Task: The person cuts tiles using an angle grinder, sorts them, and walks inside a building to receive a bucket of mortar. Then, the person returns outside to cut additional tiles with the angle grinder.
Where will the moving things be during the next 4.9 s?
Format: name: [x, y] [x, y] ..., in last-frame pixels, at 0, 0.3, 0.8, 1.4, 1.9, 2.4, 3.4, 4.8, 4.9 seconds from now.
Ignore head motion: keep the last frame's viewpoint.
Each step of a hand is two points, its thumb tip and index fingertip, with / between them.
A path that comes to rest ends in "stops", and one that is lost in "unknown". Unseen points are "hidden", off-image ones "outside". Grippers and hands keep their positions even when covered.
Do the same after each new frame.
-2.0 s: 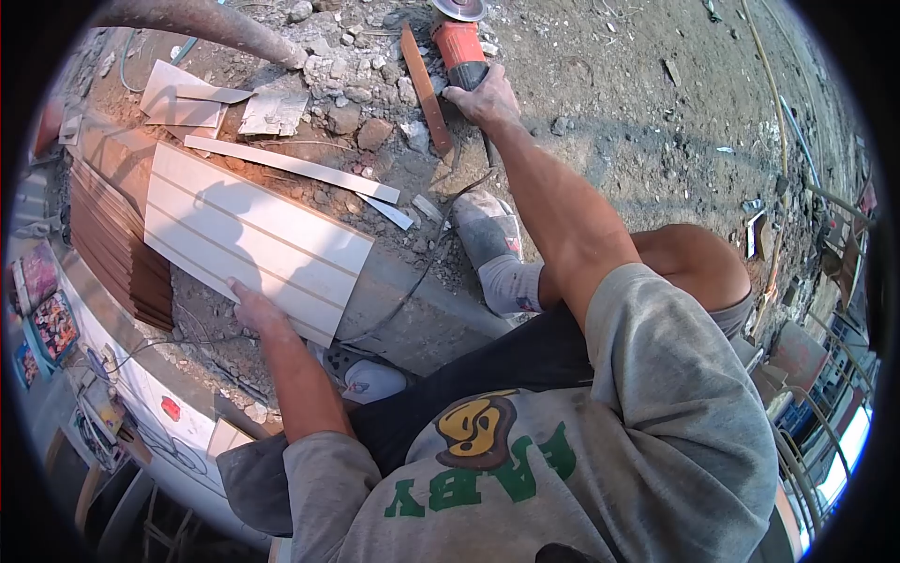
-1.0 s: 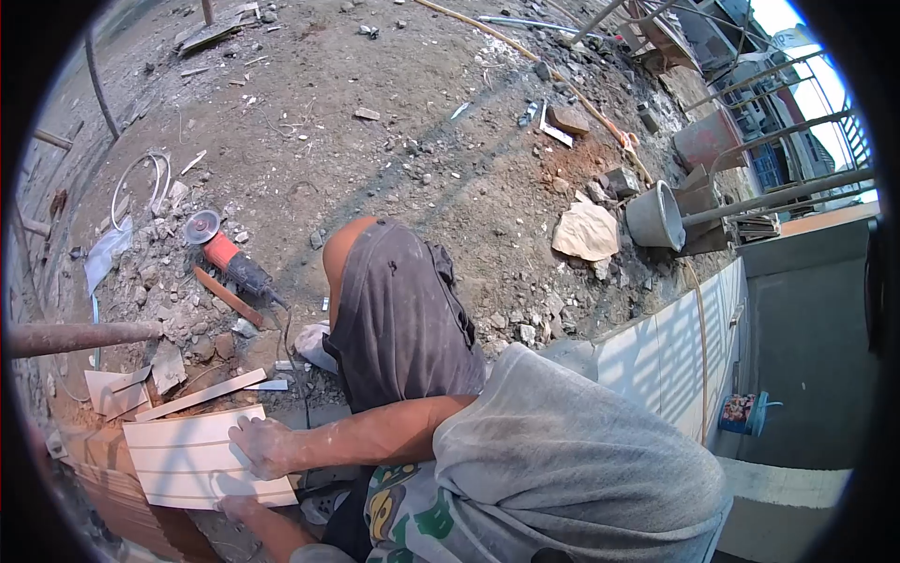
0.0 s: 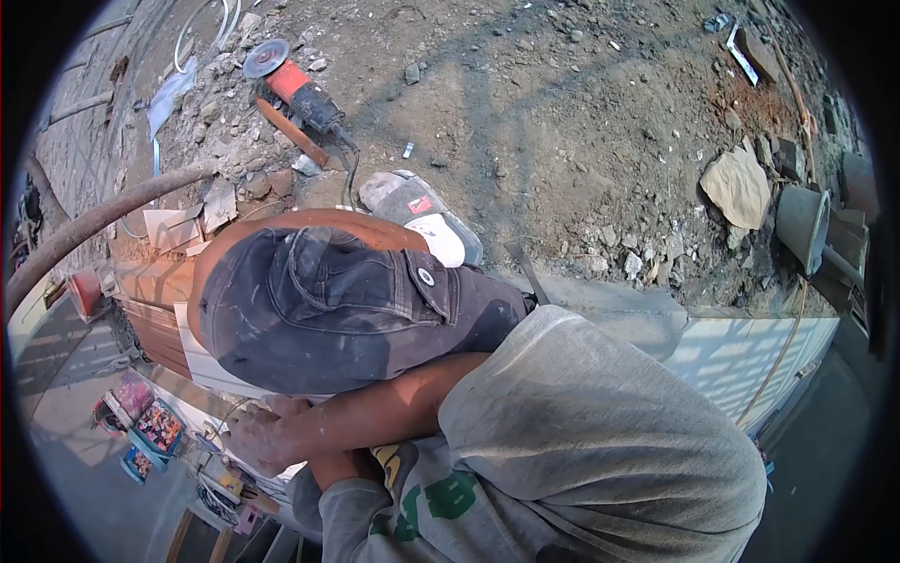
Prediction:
beige striped ceramic tile: [214, 372] [246, 385] [224, 413] [215, 439] [201, 458] [208, 490] [333, 458] [332, 469] [332, 470]
left hand: [278, 324]/[292, 315] [263, 335]/[269, 319] [255, 459]/[247, 442] [254, 493]/[245, 474] [247, 517]/[232, 495] [253, 544]/[243, 529] [357, 484]/[357, 471] [341, 493]/[351, 493] [341, 484]/[353, 491]
right hand: [264, 431]/[246, 406] [231, 401]/[211, 371] [213, 386]/[215, 382] [182, 390]/[193, 399] [200, 387]/[207, 391] [178, 455]/[185, 450] [295, 432]/[303, 427] [303, 450]/[309, 449] [304, 450]/[309, 447]

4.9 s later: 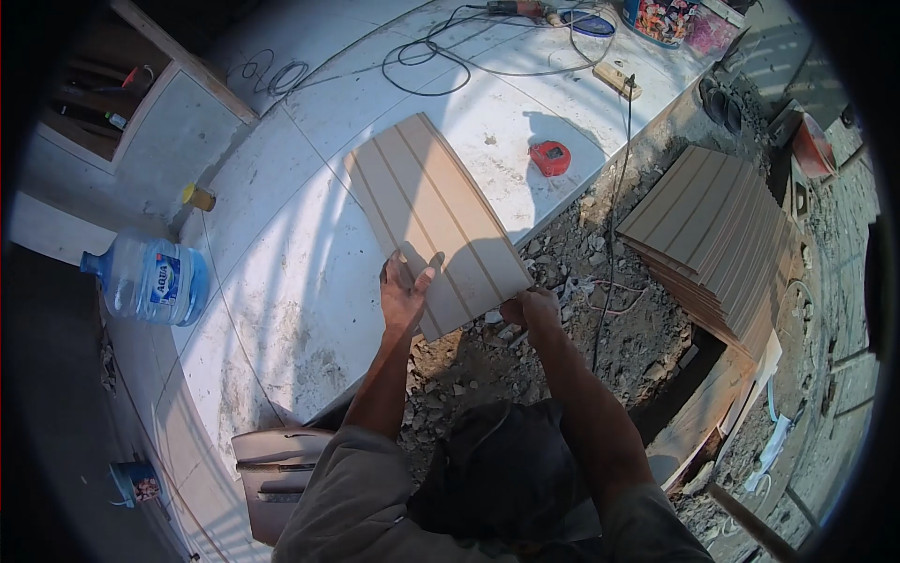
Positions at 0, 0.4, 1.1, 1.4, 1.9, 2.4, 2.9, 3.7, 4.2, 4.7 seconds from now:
beige striped ceramic tile: [678, 205] [678, 205] [678, 205] [678, 205] [680, 205] [683, 209] [685, 199] [696, 187] [703, 304] [711, 410]
left hand: [417, 268]/[387, 255] [439, 286]/[394, 269] [505, 259]/[480, 237] [514, 252]/[492, 230] [483, 220]/[466, 203] [483, 220]/[464, 204] unknown
right hand: [518, 290]/[511, 292] [521, 290]/[525, 293] [604, 340]/[604, 341] [689, 286]/[698, 288] [679, 263]/[689, 273] [690, 249]/[691, 261] [689, 228]/[693, 242] [732, 192]/[728, 194] [761, 376]/[749, 364] [678, 538]/[672, 525]

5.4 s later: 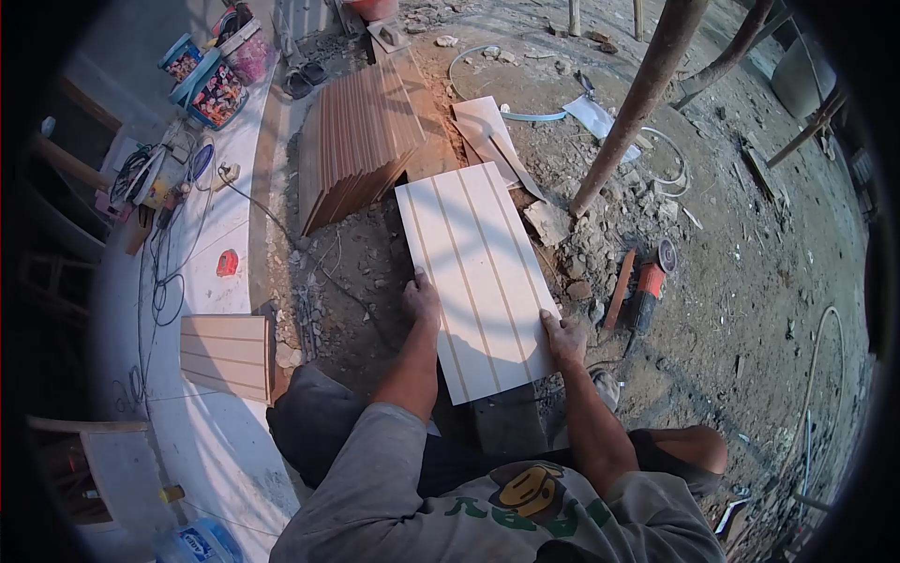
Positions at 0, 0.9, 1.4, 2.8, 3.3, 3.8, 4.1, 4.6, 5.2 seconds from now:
red and black angle grinder: [650, 286] [650, 286] [650, 286] [654, 287] [682, 311] [639, 335] [612, 335] [601, 336] [595, 319]
beige striped ceramic tile: [477, 281] [463, 256] stops
left hand: [419, 267]/[421, 284] [411, 252]/[413, 266] [423, 267]/[418, 281] [414, 306]/[402, 312] [610, 341]/[596, 329] [602, 420]/[593, 369] [591, 425]/[582, 387] [589, 412]/[556, 372] [584, 394]/[571, 364]
right hand: [546, 312]/[553, 331] [524, 284]/[533, 301] [553, 299]/[559, 312] [638, 301]/[659, 300] [670, 333]/[668, 319] [660, 346]/[632, 328] [634, 342]/[609, 327] [624, 336]/[588, 330] [613, 341]/[575, 328]

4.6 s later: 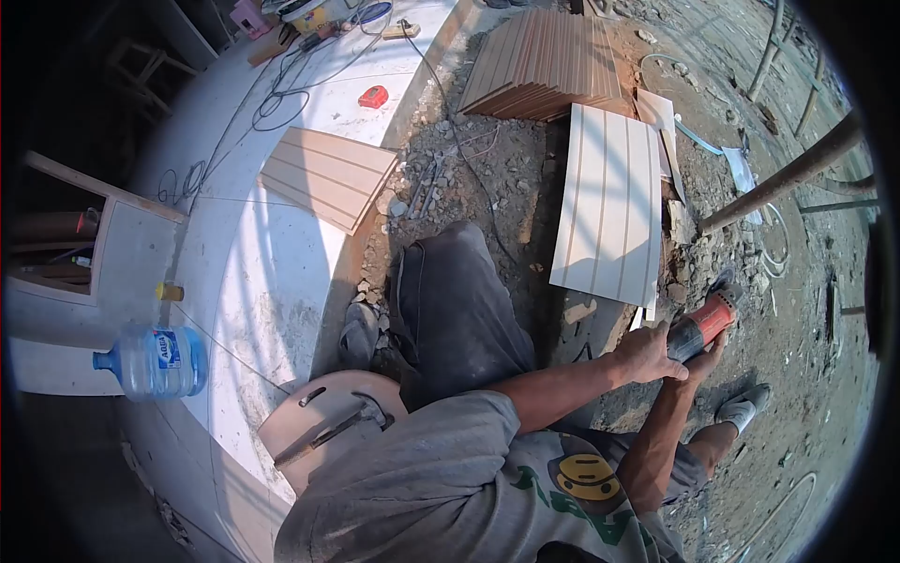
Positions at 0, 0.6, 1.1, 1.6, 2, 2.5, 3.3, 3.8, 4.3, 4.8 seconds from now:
red and black angle grinder: [707, 321] [719, 299] [728, 292] [686, 245] [672, 226] [642, 215] [638, 212] [641, 202] [640, 224] [645, 170]
left hand: [679, 377]/[662, 332] [698, 348]/[685, 326] [688, 331]/[645, 332] [587, 195]/[550, 184] [582, 198]/[573, 202] [581, 198]/[575, 199] [575, 199]/[574, 199] [581, 199]/[572, 198] [585, 215]/[558, 200] [585, 201]/[575, 195]
right hand: [724, 330]/[700, 311] [726, 321]/[699, 298] [698, 319]/[692, 305] [655, 281]/[669, 275] [645, 258]/[659, 257] [618, 251]/[632, 253] [611, 247]/[628, 249] [618, 238]/[635, 243] [615, 266]/[635, 265] [627, 206]/[644, 210]

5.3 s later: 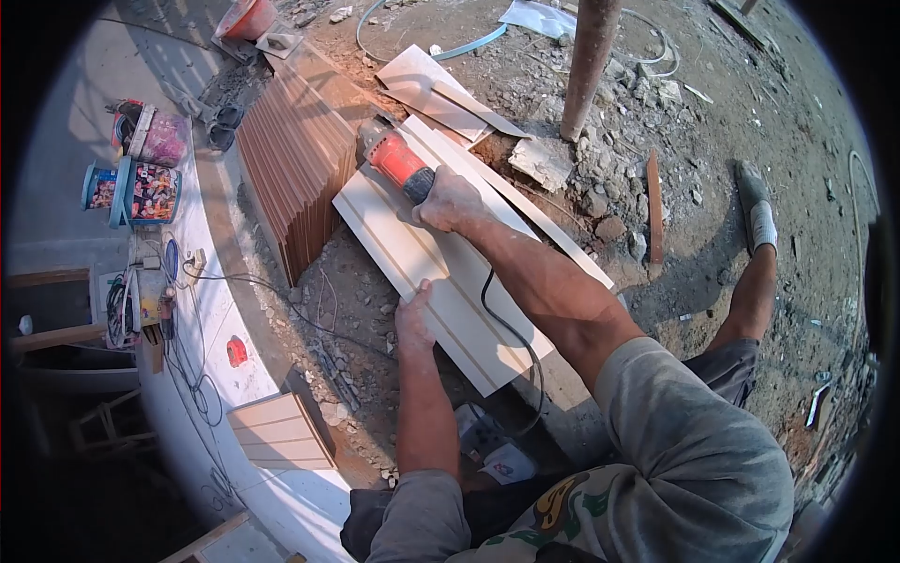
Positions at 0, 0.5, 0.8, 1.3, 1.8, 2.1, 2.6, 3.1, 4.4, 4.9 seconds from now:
red and black angle grinder: [398, 160] [399, 152] [402, 147] [406, 144] [407, 142] [403, 142] [343, 232] [307, 486] [410, 469] [405, 480]
left hand: [429, 285]/[425, 276] [429, 284]/[424, 274] [430, 283]/[424, 273] [429, 283]/[425, 273] [429, 283]/[424, 275] [428, 283]/[424, 275] [392, 238]/[350, 237] [406, 330]/[338, 310] [508, 327]/[504, 319] [502, 334]/[505, 321]
right hand: [418, 215]/[443, 189] [418, 202]/[434, 183] [416, 199]/[431, 181] [419, 195]/[430, 182] [417, 196]/[430, 182] [418, 197]/[434, 179] [417, 269]/[440, 227] [424, 369]/[442, 325] [505, 388]/[524, 339] [502, 393]/[524, 342]

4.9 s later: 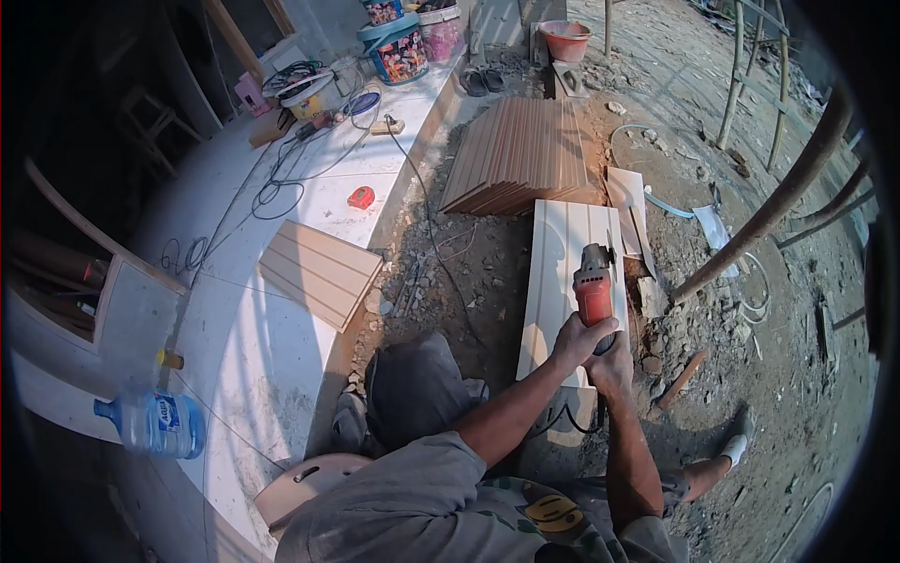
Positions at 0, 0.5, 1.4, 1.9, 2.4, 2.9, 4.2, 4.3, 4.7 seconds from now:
red and black angle grinder: [595, 300] [608, 309] [590, 260] [591, 254] [592, 253] [588, 262] stops
left hand: [612, 322]/[606, 326] [618, 330]/[615, 326] [545, 317]/[533, 319] [543, 321]/[530, 324] [545, 323]/[533, 323] [550, 245]/[541, 243] [342, 396]/[339, 403] [310, 451]/[308, 460] [122, 380]/[132, 392]
right hand: [580, 355]/[609, 342] [590, 362]/[604, 345] [581, 301]/[604, 290] [582, 287]/[603, 278] [579, 294]/[605, 285] [679, 359]/[697, 363] [719, 388]/[731, 384] [715, 386]/[729, 382] [372, 169]/[402, 171]

